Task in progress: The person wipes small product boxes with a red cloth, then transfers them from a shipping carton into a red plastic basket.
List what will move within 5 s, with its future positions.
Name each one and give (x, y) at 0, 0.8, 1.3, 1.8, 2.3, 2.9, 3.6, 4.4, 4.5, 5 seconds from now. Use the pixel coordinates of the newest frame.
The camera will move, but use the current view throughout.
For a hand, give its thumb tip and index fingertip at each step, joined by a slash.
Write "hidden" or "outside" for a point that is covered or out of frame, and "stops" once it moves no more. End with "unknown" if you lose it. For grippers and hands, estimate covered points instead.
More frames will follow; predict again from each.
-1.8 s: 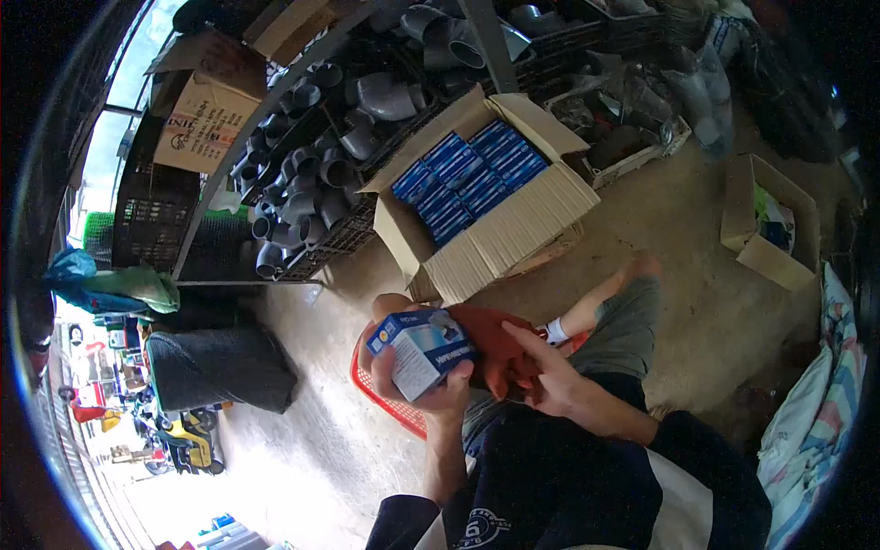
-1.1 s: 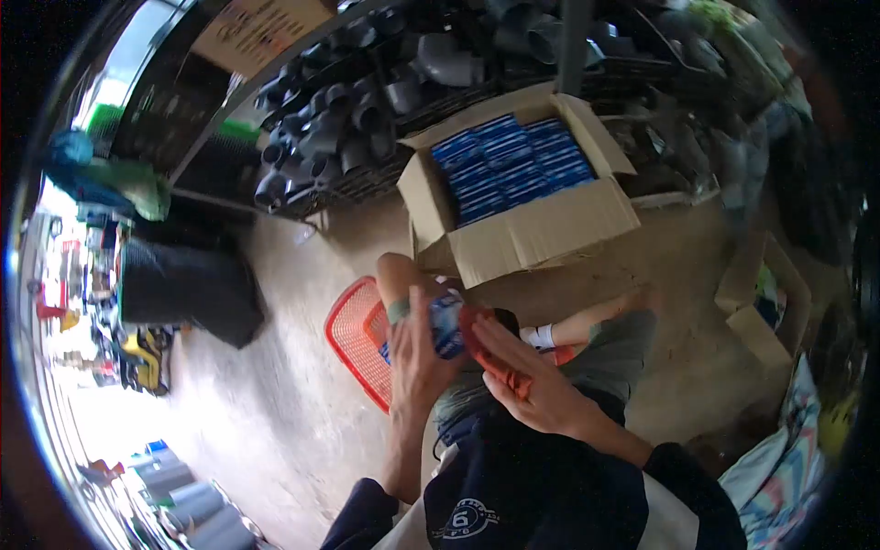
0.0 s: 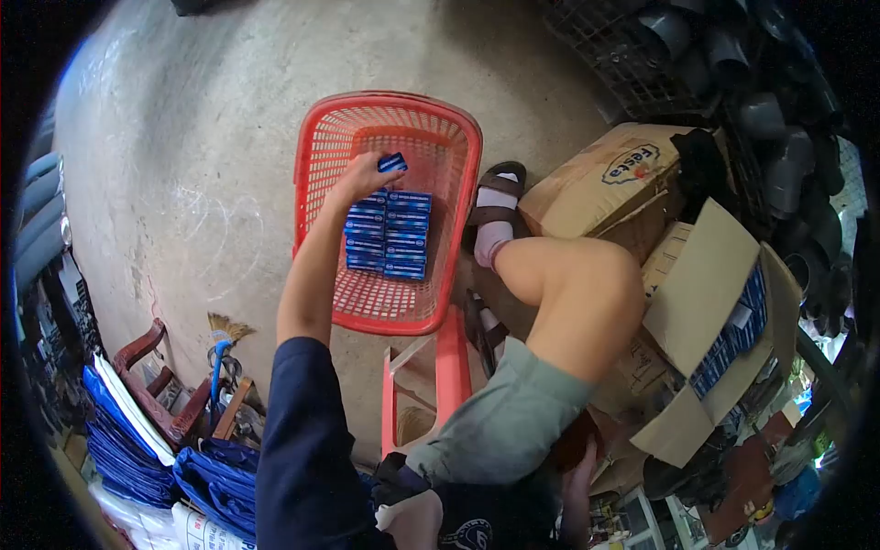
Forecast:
red cloth: (572, 443) (561, 442) (555, 441) (553, 448) (553, 437) (600, 428) (599, 492) outside outside (615, 541)
small blue product box: (390, 165) (380, 174) (365, 179) (354, 243) hidden hidden hidden hidden hidden hidden
small blue product box: hidden hidden hidden hidden hidden (742, 361) (546, 536) outside outside outside
left hand: (398, 170)/(388, 161) (376, 187)/(385, 165) (384, 196)/(387, 169) (398, 362)/(399, 350) (634, 511)/(650, 505) (727, 366)/(753, 362) (563, 538)/(575, 506) outside outside outside/(644, 541)
right hand: (593, 434)/(584, 423) (573, 430)/(560, 422) (573, 434)/(563, 424) (576, 451)/(571, 433) (560, 431)/(553, 423) (598, 437)/(599, 420) (618, 492)/(611, 475) outside outside (628, 542)/(631, 522)

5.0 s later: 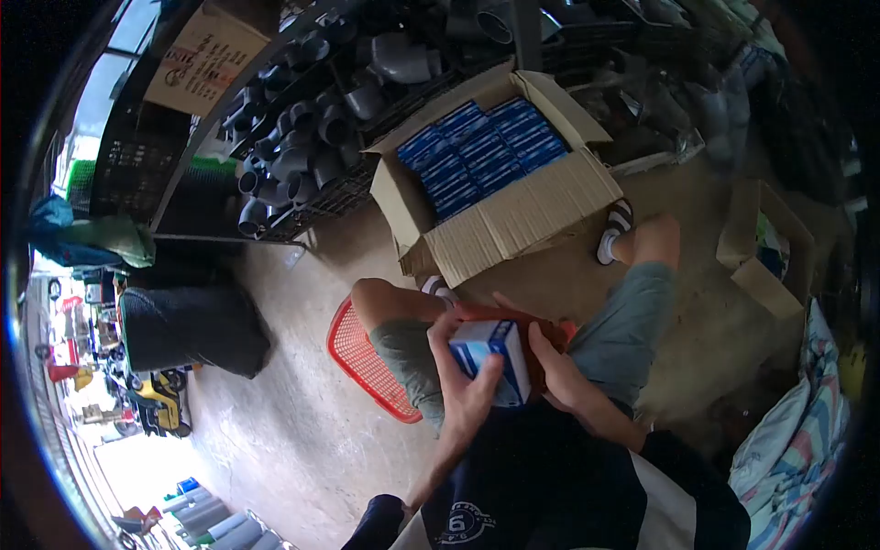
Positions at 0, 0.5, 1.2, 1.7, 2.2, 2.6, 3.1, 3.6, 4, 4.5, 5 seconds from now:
red cloth: (529, 337) (486, 347) (509, 325) (509, 348) (484, 356) (520, 349) (476, 348) (512, 337) (515, 341) (540, 341) (448, 377)
small blue product box: (491, 360) (448, 324) (513, 374) (465, 332) (442, 341) (477, 339) (439, 337) (450, 331) (464, 326) (468, 320) (411, 358)
left hand: (483, 347)/(455, 314) (426, 323)/(424, 287) (513, 399)/(481, 338) (439, 314)/(437, 288) (403, 324)/(438, 305) (437, 319)/(449, 293) (415, 334)/(447, 305) (399, 349)/(427, 288) (464, 357)/(429, 290) (486, 346)/(422, 271) (432, 374)/(388, 327)
right hand: (529, 323)/(498, 312) (480, 398)/(473, 338) (532, 328)/(499, 297) (496, 375)/(497, 312) (480, 391)/(468, 345) (504, 356)/(493, 319) (466, 357)/(452, 305) (513, 325)/(484, 327) (527, 320)/(496, 325) (536, 360)/(519, 313) (446, 384)/(428, 356)

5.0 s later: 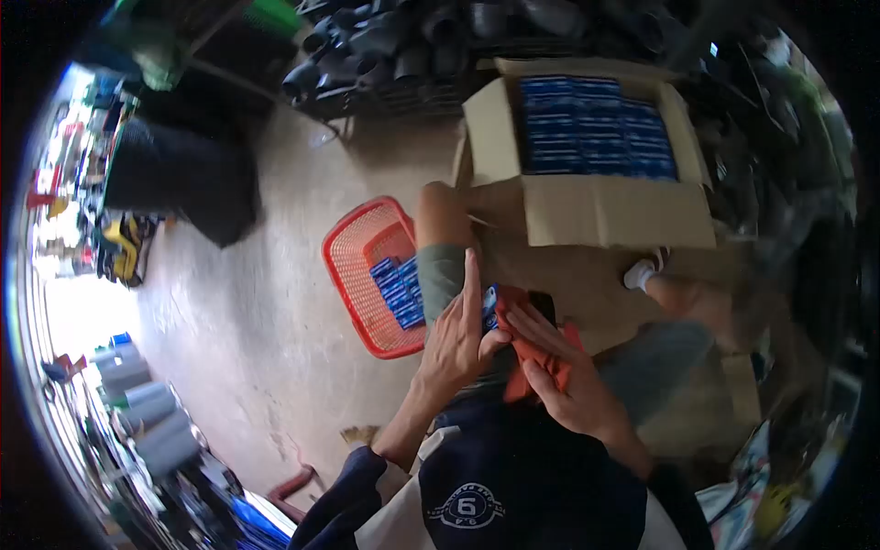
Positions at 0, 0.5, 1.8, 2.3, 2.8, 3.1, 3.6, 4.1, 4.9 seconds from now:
red cloth: (531, 352) (577, 332) (588, 338) (573, 295) (584, 278) (597, 280) (572, 319) (489, 331) (553, 323)
small blue product box: (490, 311) (370, 266) (377, 249) hidden hidden hidden hidden (354, 253) hidden
small blue product box: (546, 89) (546, 89) (546, 89) (546, 89) (553, 89) (552, 95) (479, 290) (453, 303) (499, 325)
left hand: (517, 342)/(466, 261) (343, 254)/(366, 255) (375, 247)/(372, 241) (380, 209)/(384, 198) (560, 114)/(560, 72) (560, 107)/(544, 81) (449, 261)/(473, 247) (447, 287)/(445, 270) (504, 309)/(490, 285)
right hand: (527, 359)/(514, 318) (597, 309)/(590, 315) (591, 308)/(587, 323) (560, 281)/(568, 290) (578, 268)/(579, 278) (589, 262)/(587, 267) (581, 318)/(566, 300) (470, 352)/(471, 289) (527, 336)/(539, 265)

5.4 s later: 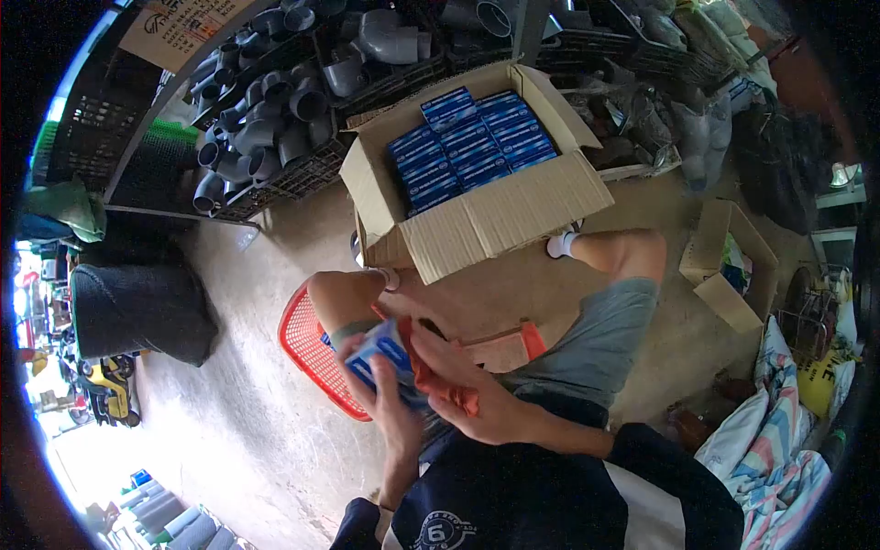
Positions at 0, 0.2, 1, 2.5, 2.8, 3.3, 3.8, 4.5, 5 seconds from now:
red cloth: (437, 374) (454, 382) (473, 387) (482, 378) (476, 387) (464, 384) (474, 364) (529, 336) (446, 386)
small blue product box: (386, 363) (389, 363) (416, 344) (425, 369) (434, 356) (416, 361) (424, 356) (452, 301) (329, 350)
left hand: (374, 355)/(363, 340) (382, 357)/(367, 339) (390, 342)/(391, 305) (383, 357)/(395, 342) (393, 348)/(393, 312) (362, 365)/(386, 317) (329, 377)/(363, 303) (463, 325)/(357, 270) (426, 358)/(391, 310)
right hand: (426, 396)/(416, 331) (439, 381)/(423, 340) (441, 383)/(433, 318) (463, 359)/(442, 341) (455, 371)/(444, 325) (449, 367)/(437, 331) (483, 342)/(454, 337) (553, 313)/(522, 317) (433, 375)/(411, 341)

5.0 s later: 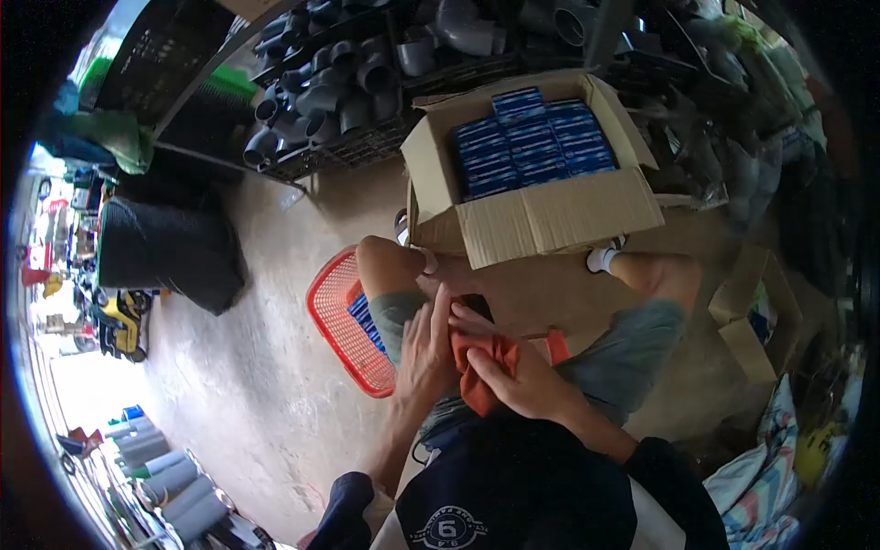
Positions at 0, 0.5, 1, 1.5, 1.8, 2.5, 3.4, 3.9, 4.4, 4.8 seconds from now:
red cloth: (481, 368) (498, 358) (519, 332) (516, 325) (521, 323) (507, 330) (533, 316) (525, 320) (444, 340) (435, 359)
small blue product box: (383, 309) (328, 324) (360, 301) (352, 291) stops
small blue product box: (517, 103) (517, 103) (517, 103) (517, 103) (517, 103) (517, 103) (524, 115) (408, 326) (425, 287) (414, 312)
left hand: (463, 339)/(440, 285) (346, 320)/(306, 308) (352, 296)/(352, 296) (364, 286)/(361, 276) (358, 291)/(349, 285) (366, 320)/(368, 318) (529, 129)/(518, 100) (376, 314)/(411, 289) (399, 271)/(423, 259) (401, 297)/(412, 282)
right hand: (472, 354)/(455, 318) (513, 338)/(495, 333) (524, 311)/(517, 316) (513, 306)/(508, 314) (518, 305)/(511, 314) (497, 313)/(500, 319) (527, 301)/(525, 302) (518, 296)/(509, 308) (433, 359)/(426, 311) (425, 360)/(427, 304)

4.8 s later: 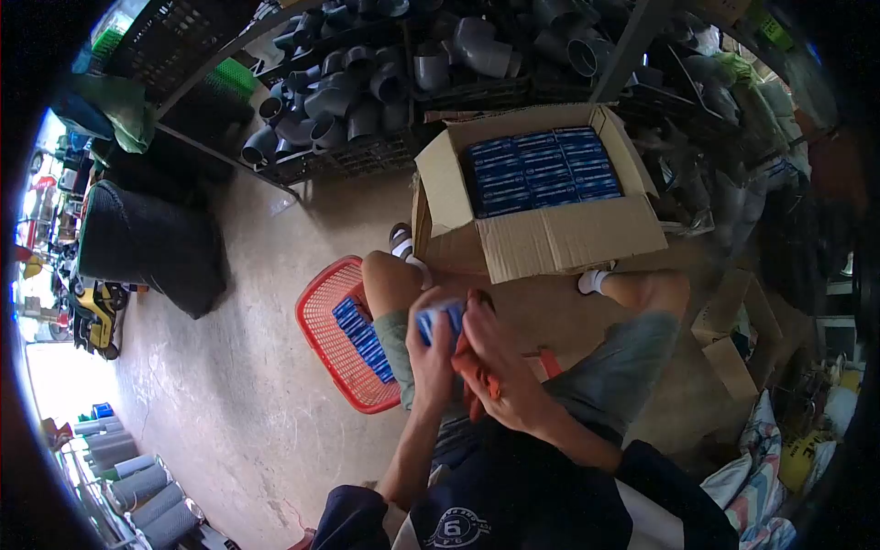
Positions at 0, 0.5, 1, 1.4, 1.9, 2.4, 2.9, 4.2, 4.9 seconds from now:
red cloth: (473, 368) (504, 389) (552, 377) (555, 363) (549, 382) (575, 378) (572, 336) (566, 331) (576, 343)
small blue product box: (440, 323) (439, 348) (492, 333) (491, 324) (494, 348) (485, 348) (525, 365) (545, 356) (513, 315)
left hand: (435, 306)/(441, 292) (414, 330)/(426, 307) (510, 343)/(495, 293) (508, 332)/(483, 292) (473, 341)/(485, 301) (495, 336)/(487, 315) (536, 348)/(515, 319) (570, 366)/(525, 312) (551, 344)/(477, 298)
right hand: (459, 371)/(469, 313) (494, 373)/(481, 363) (530, 373)/(542, 310) (542, 371)/(550, 309) (543, 380)/(540, 336) (556, 373)/(564, 310) (563, 325)/(558, 290) (557, 326)/(555, 295) (592, 323)/(557, 322)

